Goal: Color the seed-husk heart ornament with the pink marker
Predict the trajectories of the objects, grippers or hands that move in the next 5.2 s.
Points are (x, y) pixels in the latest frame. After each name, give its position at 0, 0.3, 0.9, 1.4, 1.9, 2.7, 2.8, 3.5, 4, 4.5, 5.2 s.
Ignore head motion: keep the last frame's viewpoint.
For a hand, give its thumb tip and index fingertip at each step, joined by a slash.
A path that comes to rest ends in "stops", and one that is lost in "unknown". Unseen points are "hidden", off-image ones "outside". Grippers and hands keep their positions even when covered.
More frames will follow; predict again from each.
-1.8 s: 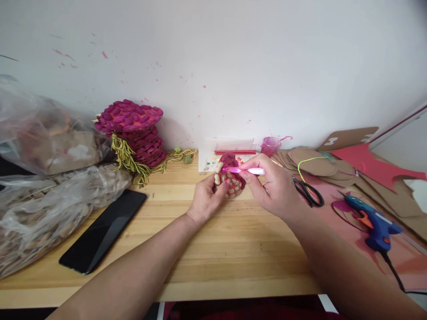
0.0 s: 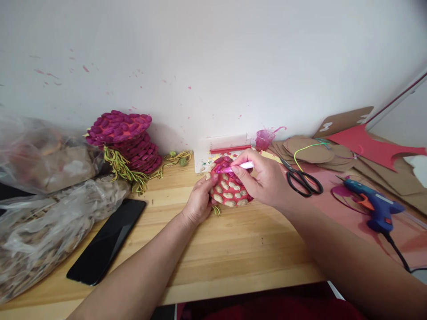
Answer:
pink seed-husk heart ornament: (230, 184) (231, 184) (233, 185) (232, 183) (233, 182) (231, 176) stops
pink and white marker: (236, 167) (239, 165) (241, 164) (240, 164) (241, 163) (242, 161) (241, 161) (245, 161) (245, 161) (249, 156) (268, 130)
left hand: (222, 175)/(213, 185) (221, 177)/(211, 187) (219, 178)/(212, 186) (219, 177)/(213, 186) (224, 177)/(214, 189) (235, 184)/(226, 183) (233, 182)/(224, 185) (232, 179)/(233, 179) (235, 182)/(229, 188) (232, 182)/(228, 187) (236, 188)/(229, 189)
right hand: (236, 167)/(237, 169) (238, 164)/(239, 167) (239, 162)/(241, 165) (239, 163)/(239, 165) (240, 161)/(241, 163) (239, 159)/(240, 161) (239, 159)/(240, 161) (243, 159)/(245, 161) (242, 160)/(243, 162) (247, 154)/(250, 156) (264, 134)/(267, 133)

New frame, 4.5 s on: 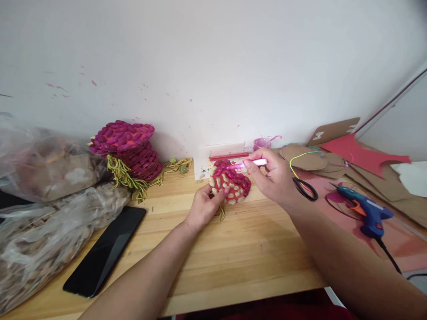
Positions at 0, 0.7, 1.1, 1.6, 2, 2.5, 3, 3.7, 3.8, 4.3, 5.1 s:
pink and white marker: (247, 164) (264, 139) (264, 139) (266, 136) (268, 140) (269, 145) (252, 175) (255, 172) (252, 173) (257, 173) (252, 178)
left hand: (231, 189)/(227, 194) (235, 195)/(228, 196) (234, 194)/(228, 194) (233, 192)/(226, 197) (231, 189)/(227, 194) (229, 190)/(224, 196) (228, 191)/(221, 201) stops
right hand: (245, 163)/(247, 164) (260, 143)/(263, 142) (259, 141)/(264, 143) (261, 135)/(264, 139) (264, 137)/(269, 142) (267, 135)/(273, 140) (247, 177)/(250, 173) (251, 172)/(252, 170) (247, 175)/(250, 172) (250, 174)/(252, 171) (245, 180)/(247, 177)

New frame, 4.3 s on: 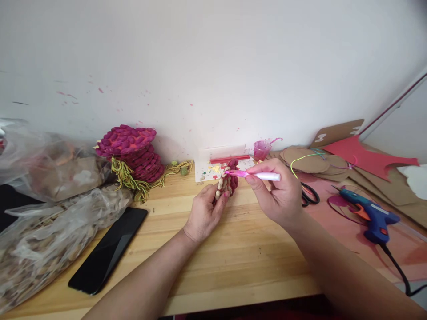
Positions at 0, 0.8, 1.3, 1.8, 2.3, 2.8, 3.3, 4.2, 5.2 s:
pink seed-husk heart ornament: (228, 181) (227, 183) (227, 184) (227, 184) (228, 185) (232, 189) stops
pink and white marker: (253, 175) (248, 180) (246, 180) (244, 181) (244, 180) (244, 175) (246, 173) (247, 172) (244, 175)
left hand: (226, 193)/(221, 202) (226, 193)/(220, 203) (225, 192)/(219, 202) (226, 192)/(219, 203) (226, 192)/(221, 203) (227, 191)/(224, 201) (227, 191)/(226, 200) (227, 192)/(226, 200) (232, 193)/(230, 199)
right hand: (247, 177)/(248, 173) (241, 182)/(243, 179) (240, 183)/(242, 182) (240, 184)/(241, 182) (239, 183)/(240, 181) (242, 175)/(243, 175) (243, 175)/(243, 174) (245, 172)/(245, 171) (241, 175)/(242, 175)

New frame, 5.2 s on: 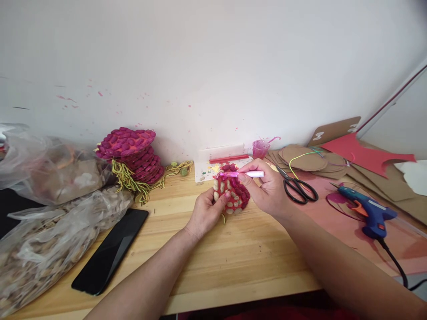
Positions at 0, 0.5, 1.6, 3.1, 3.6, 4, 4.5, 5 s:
pink seed-husk heart ornament: (232, 188) (230, 187) (228, 184) (224, 179) stops
left hand: (232, 193)/(230, 198) (229, 193)/(228, 198) (229, 191)/(222, 203) (220, 190)/(223, 190) (220, 191)/(223, 187) (220, 192)/(223, 190) stops

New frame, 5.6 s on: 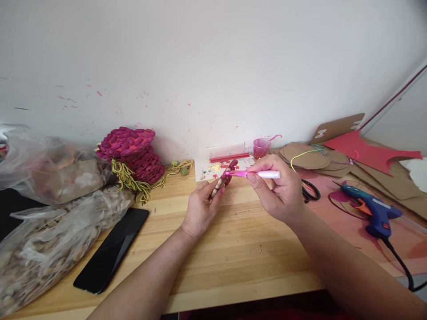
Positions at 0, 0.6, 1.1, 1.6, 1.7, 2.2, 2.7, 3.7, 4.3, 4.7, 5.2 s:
pink and white marker: (253, 174) (253, 173) (253, 172) (252, 175) (251, 175) (252, 172) (257, 169) (255, 174) (255, 171) (259, 166) (256, 165)
right hand: (248, 176)/(250, 174) (249, 175)/(251, 173) (249, 175)/(251, 172) (249, 179)/(249, 176) (248, 178)/(248, 176) (249, 173)/(251, 172) (252, 171)/(254, 169) (249, 174)/(252, 174) (252, 172)/(255, 171) (254, 166)/(258, 166) (255, 161)/(257, 164)

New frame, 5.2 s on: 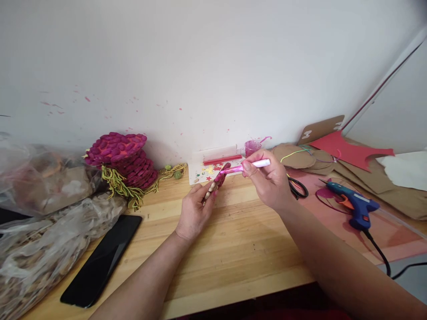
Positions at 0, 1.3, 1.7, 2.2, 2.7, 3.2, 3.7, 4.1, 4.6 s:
left hand: (215, 192)/(217, 192) (215, 191)/(209, 202) stops

